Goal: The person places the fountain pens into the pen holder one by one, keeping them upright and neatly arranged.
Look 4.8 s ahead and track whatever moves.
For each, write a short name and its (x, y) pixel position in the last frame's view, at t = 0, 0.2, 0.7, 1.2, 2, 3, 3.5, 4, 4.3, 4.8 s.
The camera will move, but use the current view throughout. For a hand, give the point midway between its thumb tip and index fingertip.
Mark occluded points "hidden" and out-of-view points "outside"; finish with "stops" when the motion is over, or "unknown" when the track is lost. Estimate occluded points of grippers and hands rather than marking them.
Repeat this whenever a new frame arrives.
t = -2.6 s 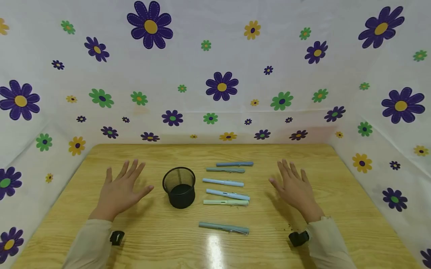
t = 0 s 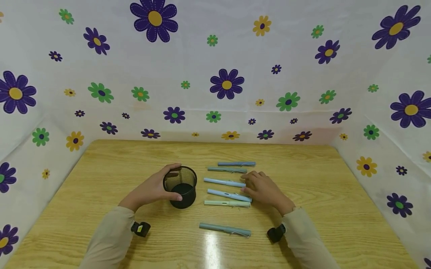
light blue fountain pen: (225, 182) (225, 182) (225, 182) (227, 181) (230, 180) (233, 180) (234, 176) (231, 169) (227, 166) (216, 162)
right hand: (242, 182) (241, 184) (241, 185) (244, 183) (244, 176) (243, 172) (242, 167) (239, 161) (235, 156) (225, 152)

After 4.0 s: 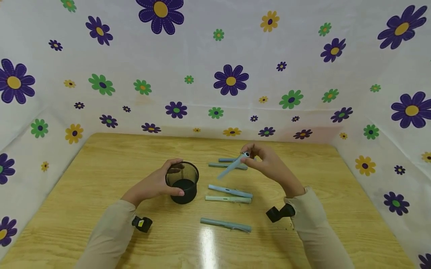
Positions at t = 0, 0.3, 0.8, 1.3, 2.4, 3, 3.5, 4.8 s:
light blue fountain pen: (233, 166) (229, 163) (218, 159) (204, 163) (191, 178) (183, 176) stops
right hand: (242, 158) (238, 153) (229, 149) (215, 151) (196, 167) (204, 162) (210, 159) (233, 173)

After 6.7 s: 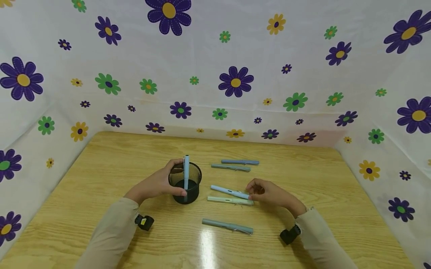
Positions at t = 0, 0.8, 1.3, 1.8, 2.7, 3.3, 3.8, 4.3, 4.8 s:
light blue fountain pen: (232, 193) (232, 192) (232, 192) (233, 192) (233, 193) (235, 191) (237, 188) (239, 187) (241, 184)
right hand: (247, 192) (247, 193) (246, 194) (246, 195) (246, 194) (249, 190) (249, 184) (248, 181) (247, 176)

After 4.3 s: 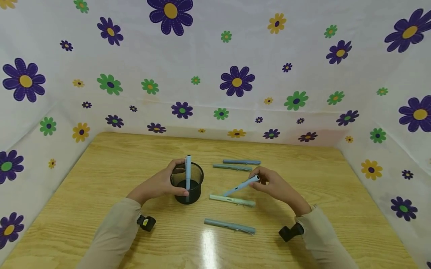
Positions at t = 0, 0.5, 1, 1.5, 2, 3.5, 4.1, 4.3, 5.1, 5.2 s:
light blue fountain pen: (240, 187) (243, 184) (241, 175) (234, 164) (221, 159) (200, 175) (198, 180) (198, 181) (190, 185) (190, 185)
right hand: (250, 180) (249, 175) (246, 166) (239, 156) (225, 152) (202, 165) (200, 169) (200, 171) (213, 172) (215, 173)

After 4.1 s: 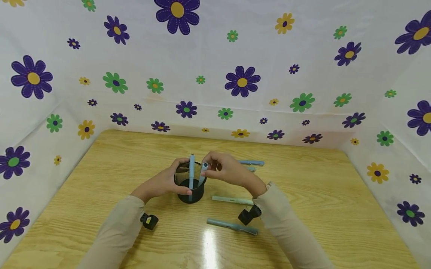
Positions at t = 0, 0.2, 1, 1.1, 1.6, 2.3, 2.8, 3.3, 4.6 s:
light blue fountain pen: (201, 180) (202, 181) (194, 184) stops
right hand: (204, 169) (204, 171) (217, 172) (219, 173) (229, 180) (245, 193) (251, 199) stops

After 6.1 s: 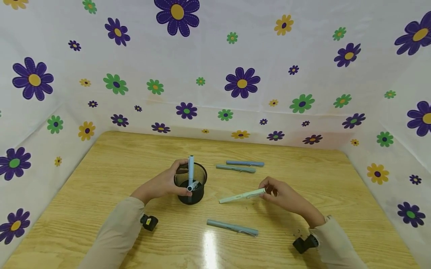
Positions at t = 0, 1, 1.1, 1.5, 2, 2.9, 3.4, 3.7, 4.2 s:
pale green fountain pen: (242, 196) (249, 192) (249, 192) (250, 187) (252, 177) (236, 159) (223, 157) (215, 160) (204, 167)
right hand: (259, 191) (260, 184) (260, 183) (261, 177) (262, 167) (246, 149) (231, 148) (223, 149) (212, 154)

